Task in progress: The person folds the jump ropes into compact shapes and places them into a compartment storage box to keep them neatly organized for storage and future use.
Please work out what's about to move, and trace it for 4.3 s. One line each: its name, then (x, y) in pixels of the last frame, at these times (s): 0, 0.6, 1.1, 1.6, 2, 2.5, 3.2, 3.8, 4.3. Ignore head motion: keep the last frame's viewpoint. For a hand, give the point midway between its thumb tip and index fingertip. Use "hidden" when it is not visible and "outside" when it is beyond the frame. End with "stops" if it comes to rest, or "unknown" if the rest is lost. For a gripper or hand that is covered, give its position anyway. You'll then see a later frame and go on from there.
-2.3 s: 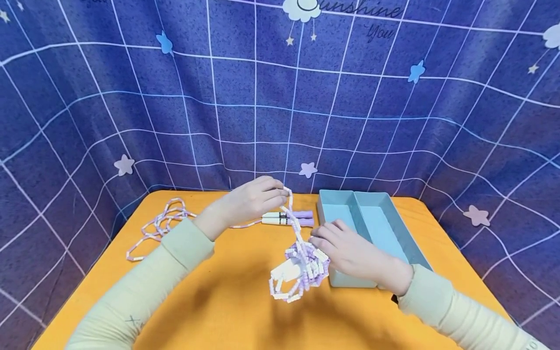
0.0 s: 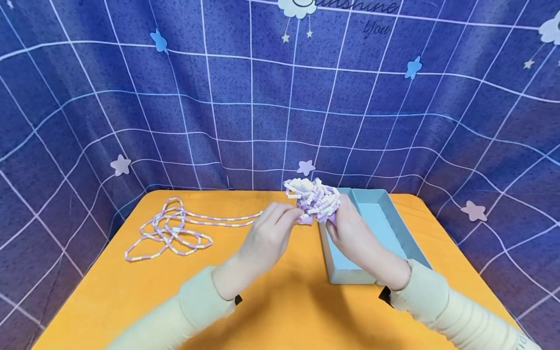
left hand: (294, 215) (297, 210) (301, 210) (300, 203) (302, 200) (301, 204) (300, 202) (301, 200) (306, 202)

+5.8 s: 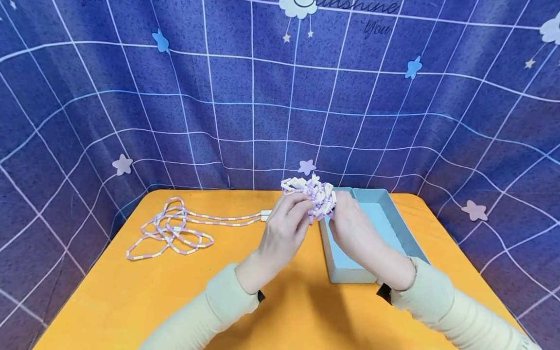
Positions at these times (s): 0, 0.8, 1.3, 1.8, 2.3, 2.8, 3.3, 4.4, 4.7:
purple and white beaded jump rope: (318, 196) (320, 203) (322, 208) (337, 207) (367, 197) (378, 204) (386, 208) (376, 220) (378, 221)
left hand: (304, 208) (312, 222) (315, 230) (315, 227) (297, 217) (289, 217) (278, 216) (267, 213) (269, 206)
right hand: (327, 208) (330, 216) (333, 219) (346, 214) (374, 211) (382, 219) (390, 220) (380, 220) (352, 206)

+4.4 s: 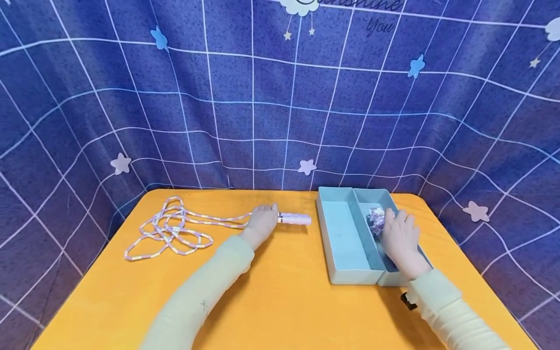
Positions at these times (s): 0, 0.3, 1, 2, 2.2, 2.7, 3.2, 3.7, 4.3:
purple and white beaded jump rope: (378, 222) (381, 223) (396, 230) stops
purple and white beaded jump rope: (184, 227) (184, 229) (188, 233) (195, 236) (197, 238) (198, 241) (198, 241) (202, 240) (270, 232)
left hand: (267, 214) (269, 206) (283, 198) (294, 205) (289, 205) (286, 198) (285, 199) (280, 206) (252, 241)
right hand: (382, 220) (353, 207) (307, 204) (316, 203) (323, 197) (329, 190) (326, 195) (334, 185) (363, 161)

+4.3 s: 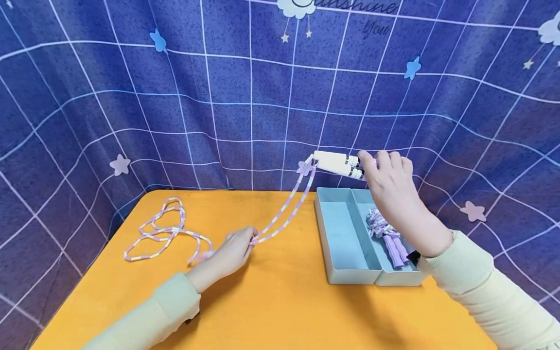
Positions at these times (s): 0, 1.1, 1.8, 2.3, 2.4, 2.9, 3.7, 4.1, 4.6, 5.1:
purple and white beaded jump rope: (267, 230) (297, 216) (296, 205) (295, 208) (295, 207) (300, 205) (303, 198) (310, 195) (320, 192) (311, 203)
left hand: (250, 241) (296, 212) (299, 159) (287, 160) (283, 162) (269, 184) (270, 239) (270, 255) (284, 253) (281, 193)
right hand: (359, 162) (334, 183) (322, 191) (318, 201) (321, 200) (335, 194) (338, 180) (342, 176) (344, 176) (332, 192)

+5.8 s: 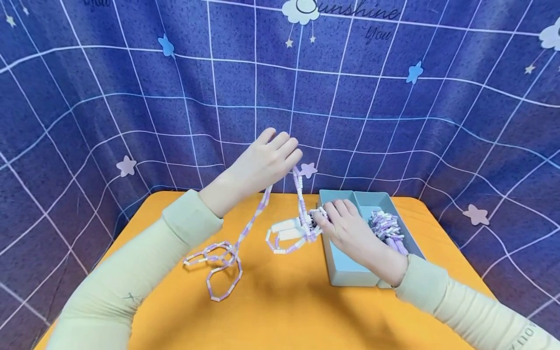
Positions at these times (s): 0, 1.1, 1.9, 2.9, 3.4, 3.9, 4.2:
purple and white beaded jump rope: (292, 227) (297, 227) (306, 201) (317, 174) (318, 177) (315, 193) (313, 206)
left hand: (284, 153) (252, 181) (252, 206) (283, 248) (283, 255) (289, 231) (289, 194)
right hand: (316, 217) (327, 213) (342, 193) (346, 169) (341, 172) (337, 187) (328, 196)

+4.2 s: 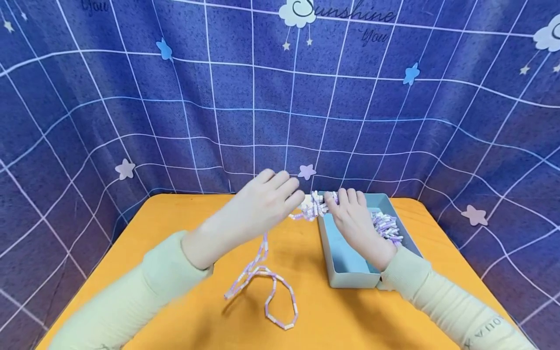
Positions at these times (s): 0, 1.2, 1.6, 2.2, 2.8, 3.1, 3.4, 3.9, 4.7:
purple and white beaded jump rope: (311, 207) (291, 241) (294, 228) (297, 216) (303, 190) (307, 181) (312, 176) (318, 176) (316, 190)
left hand: (286, 196) (282, 162) (281, 165) (282, 183) (286, 207) (284, 218) (286, 234) (284, 254) (294, 228)
right hand: (326, 198) (311, 224) (319, 210) (329, 202) (337, 185) (340, 179) (344, 174) (345, 175) (338, 188)

